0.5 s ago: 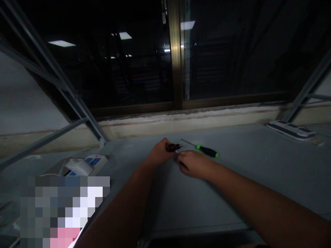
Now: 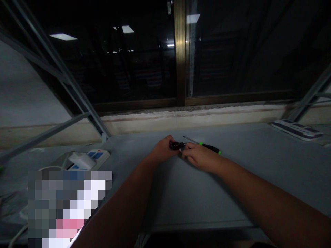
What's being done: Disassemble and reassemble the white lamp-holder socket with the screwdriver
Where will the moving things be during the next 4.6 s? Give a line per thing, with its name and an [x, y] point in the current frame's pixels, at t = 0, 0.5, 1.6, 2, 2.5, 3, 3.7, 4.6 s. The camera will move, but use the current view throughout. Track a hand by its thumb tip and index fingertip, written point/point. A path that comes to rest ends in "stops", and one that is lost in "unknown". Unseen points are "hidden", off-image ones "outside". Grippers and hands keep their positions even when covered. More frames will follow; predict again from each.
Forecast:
dark and white lamp-holder socket: [176, 146] [181, 150] [181, 153] [181, 153] [180, 152] [180, 151] [188, 156] [189, 157]
green and black screwdriver: [204, 145] [204, 145] [204, 145] [204, 145] [204, 145] [201, 141] [218, 123] [207, 132]
left hand: [180, 152]/[175, 145] [186, 159]/[182, 150] [186, 161]/[182, 152] [186, 161]/[182, 152] [185, 161]/[182, 152] [184, 159]/[185, 145] [195, 162]/[195, 157] [196, 161]/[195, 158]
right hand: [188, 157]/[184, 161] [191, 147]/[187, 146] [189, 153]/[186, 152] [190, 153]/[186, 149] [191, 153]/[185, 149] [205, 144]/[203, 140] [223, 117]/[234, 102] [208, 132]/[221, 113]

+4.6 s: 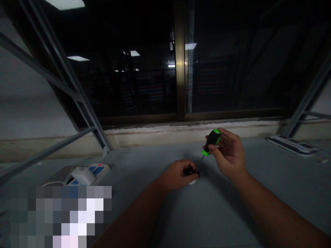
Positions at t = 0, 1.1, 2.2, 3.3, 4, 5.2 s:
green and black screwdriver: [207, 149] [207, 150] [206, 152] [198, 150] [201, 150] [196, 152]
right hand: [209, 149]/[219, 131] [206, 152]/[215, 133] [205, 154]/[214, 136] [202, 137]/[199, 133] [196, 137]/[201, 133] [198, 138]/[201, 137]

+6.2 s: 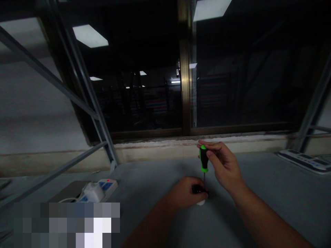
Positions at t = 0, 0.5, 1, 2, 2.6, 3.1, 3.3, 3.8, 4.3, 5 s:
dark and white lamp-holder socket: [199, 190] [199, 191] [200, 190] [199, 191] [200, 191] [200, 190] [200, 190] [200, 191] [196, 187] [192, 181]
green and black screwdriver: [204, 167] [205, 169] [207, 169] [208, 169] [210, 168] [208, 168] [209, 168] [205, 163] [216, 167] [211, 169]
left hand: [208, 198]/[208, 195] [207, 199]/[208, 196] [209, 199]/[208, 196] [209, 199]/[207, 195] [209, 198]/[208, 195] [209, 199]/[208, 195] [209, 198]/[208, 195] [208, 198]/[208, 195] [202, 190]/[202, 189] [196, 181]/[195, 182]
right hand: [207, 153]/[206, 150] [198, 160]/[202, 151] [208, 154]/[206, 151] [203, 156]/[211, 154] [204, 157]/[210, 149] [205, 154]/[209, 149] [205, 155]/[213, 151] [203, 162]/[208, 144] [213, 158]/[215, 151] [210, 162]/[211, 155]

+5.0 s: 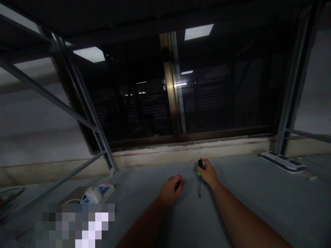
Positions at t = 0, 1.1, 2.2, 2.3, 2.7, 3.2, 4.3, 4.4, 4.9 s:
left hand: [183, 184]/[182, 185] [181, 178]/[180, 178] [182, 184]/[183, 180] [182, 181]/[182, 179] [184, 182]/[181, 180] [184, 183]/[183, 179] [186, 186]/[185, 182] stops

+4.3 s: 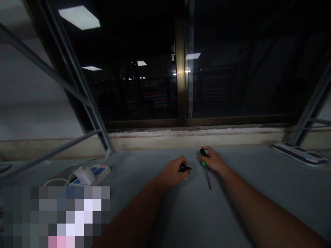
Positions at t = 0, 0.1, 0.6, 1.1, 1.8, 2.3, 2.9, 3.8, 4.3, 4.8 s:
dark and white lamp-holder socket: [184, 169] [184, 169] [184, 169] [185, 169] [192, 172] stops
green and black screwdriver: [204, 163] [204, 163] [204, 163] [205, 162] [213, 143] [207, 145] [210, 149] [205, 147] stops
left hand: [189, 172]/[188, 168] [189, 173]/[188, 168] [188, 173]/[187, 169] [191, 173]/[189, 169] [199, 180]/[198, 168] [199, 180]/[200, 171] stops
right hand: [200, 156]/[201, 150] [200, 157]/[201, 150] [201, 157]/[201, 150] [200, 155]/[201, 149] [212, 135]/[223, 125] [201, 145]/[213, 129] [202, 145]/[218, 132] [199, 150]/[211, 132] [200, 147]/[212, 135] [205, 143]/[208, 130]

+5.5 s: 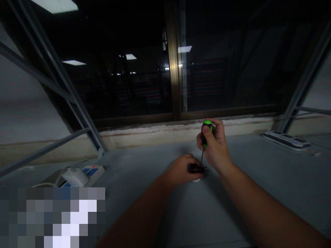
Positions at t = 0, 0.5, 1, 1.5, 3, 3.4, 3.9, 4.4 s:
dark and white lamp-holder socket: [196, 169] [195, 170] [196, 170] [196, 170] [194, 170] [194, 170] [188, 166] [188, 164]
green and black screwdriver: [205, 141] [205, 142] [206, 143] [206, 142] [204, 143] [202, 141] [217, 146] [222, 170]
left hand: [204, 178]/[204, 168] [202, 178]/[203, 168] [203, 179]/[202, 169] [203, 179]/[203, 169] [202, 179]/[202, 170] [202, 180]/[200, 169] [195, 171]/[193, 163] [194, 171]/[190, 156]
right hand: [205, 127]/[207, 123] [212, 123]/[207, 127] [218, 123]/[203, 130] [215, 123]/[198, 126] [212, 127]/[201, 131] [206, 131]/[199, 134] [219, 137]/[223, 135] [217, 172]/[216, 159]

